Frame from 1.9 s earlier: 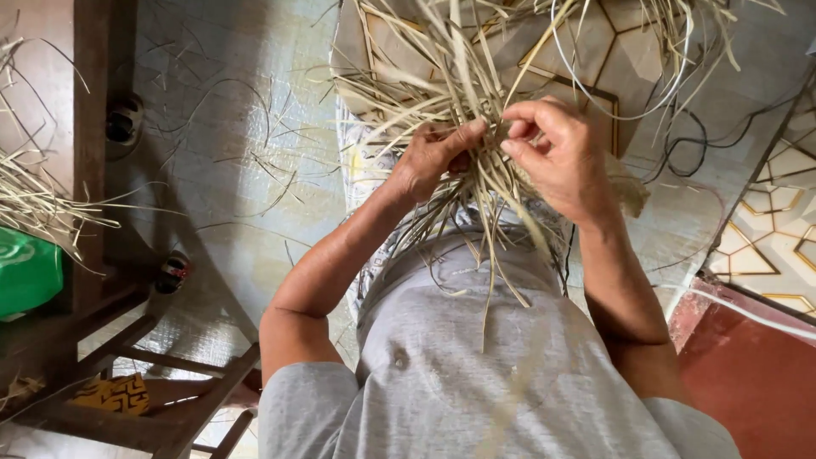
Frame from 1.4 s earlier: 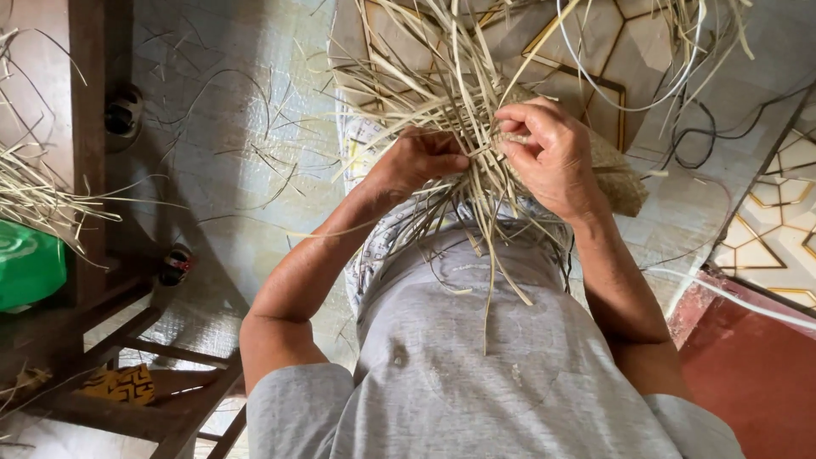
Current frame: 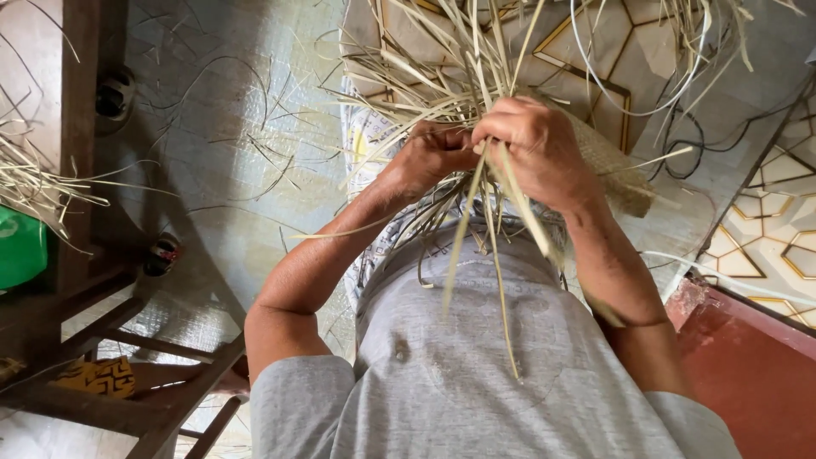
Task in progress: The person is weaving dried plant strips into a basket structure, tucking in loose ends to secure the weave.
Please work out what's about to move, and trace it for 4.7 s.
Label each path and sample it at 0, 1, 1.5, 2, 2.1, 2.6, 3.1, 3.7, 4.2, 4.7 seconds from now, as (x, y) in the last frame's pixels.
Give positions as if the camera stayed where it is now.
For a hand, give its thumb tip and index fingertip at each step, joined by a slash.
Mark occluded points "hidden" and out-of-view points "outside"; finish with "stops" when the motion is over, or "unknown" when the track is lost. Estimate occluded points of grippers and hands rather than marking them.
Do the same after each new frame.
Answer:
partly woven straw basket with loose strips: (516, 150) (509, 156) (512, 160) (507, 154) (513, 152) (517, 164) (508, 151) (517, 158) (518, 144) (526, 123)
left hand: (482, 162)/(480, 164) (480, 151)/(481, 147) (484, 159)/(481, 160) (478, 147)/(483, 147) (476, 142)/(479, 150) (487, 164)/(486, 163) (489, 146)/(483, 156) (496, 156)/(486, 161) (502, 155)/(494, 157) (492, 138)/(485, 152)
right hand: (482, 146)/(478, 143) (489, 142)/(481, 146) (469, 109)/(468, 124) (485, 143)/(485, 145) (490, 148)/(485, 153) (468, 109)/(470, 109) (497, 154)/(491, 155) (500, 125)/(497, 123) (489, 146)/(491, 137) (510, 180)/(509, 178)

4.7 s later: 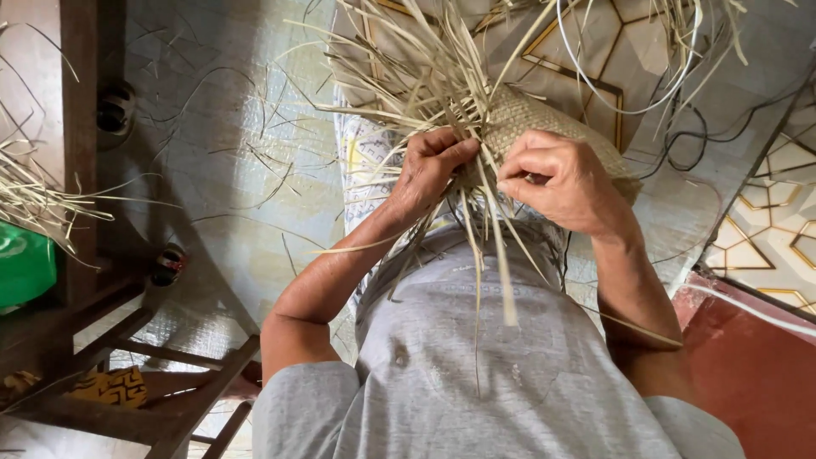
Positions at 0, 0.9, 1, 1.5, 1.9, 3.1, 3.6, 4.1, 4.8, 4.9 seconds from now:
partly woven straw basket with loose strips: (515, 128) (515, 123) (515, 122) (517, 122) (517, 121) (514, 148) (523, 135) (520, 139) (510, 147) (500, 152)
left hand: (482, 144)/(476, 158) (494, 156)/(481, 157) (492, 155)/(479, 155) (488, 163)/(482, 153) (487, 163)/(475, 155) (489, 142)/(475, 142) (485, 128)/(473, 156) (465, 178)/(467, 173) (472, 177)/(474, 175) (471, 175)/(472, 173)
right hand: (502, 185)/(500, 183) (489, 169)/(492, 146) (489, 167)/(492, 144) (492, 160)/(497, 131) (493, 158)/(488, 140) (489, 156)/(498, 155) (481, 175)/(501, 186) (485, 177)/(494, 185) (492, 168)/(490, 167) (500, 163)/(503, 153)

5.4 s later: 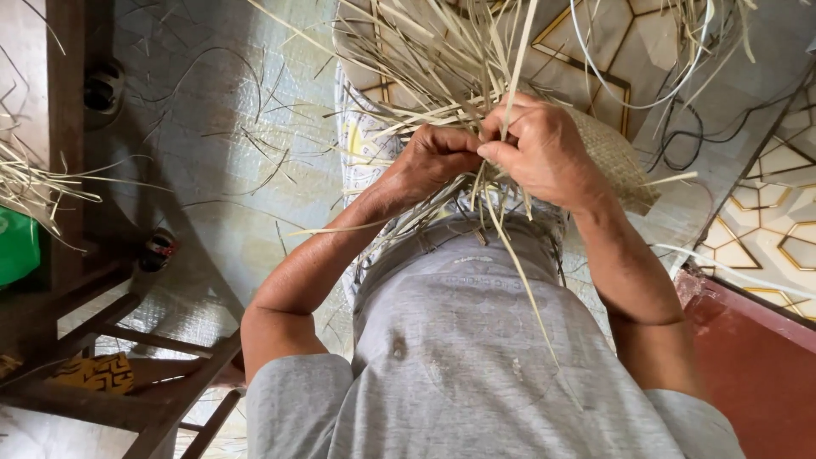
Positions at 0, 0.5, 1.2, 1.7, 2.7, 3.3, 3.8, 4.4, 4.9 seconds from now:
partly woven straw basket with loose strips: (520, 140) (520, 144) (524, 145) (526, 136) (515, 149) (521, 159) (523, 149) (533, 136) (541, 118)
left hand: (482, 164)/(486, 163) (492, 165)/(494, 160) (491, 166)/(482, 167) (480, 149)/(479, 158) (487, 157)/(483, 162) (496, 160)/(479, 167) (492, 167)/(478, 170) (492, 154)/(478, 167) (509, 145)/(496, 151)
right hand: (483, 151)/(487, 144) (488, 139)/(494, 142) (478, 123)/(477, 119) (488, 158)/(486, 156) (490, 148)/(487, 141) (482, 127)/(488, 123) (489, 151)/(487, 140) (509, 212)/(516, 208) (502, 192)/(510, 189)

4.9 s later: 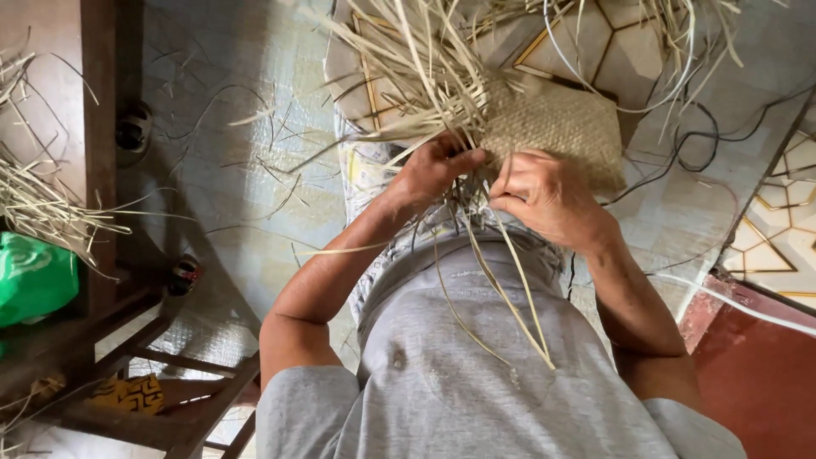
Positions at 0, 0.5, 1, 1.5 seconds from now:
left hand: (493, 155)/(484, 161) (489, 155)/(480, 160) (484, 151)/(467, 154) (479, 146)/(461, 164)
right hand: (490, 200)/(498, 196) (505, 191)/(493, 200) (493, 172)/(485, 161) (491, 172)/(486, 163)

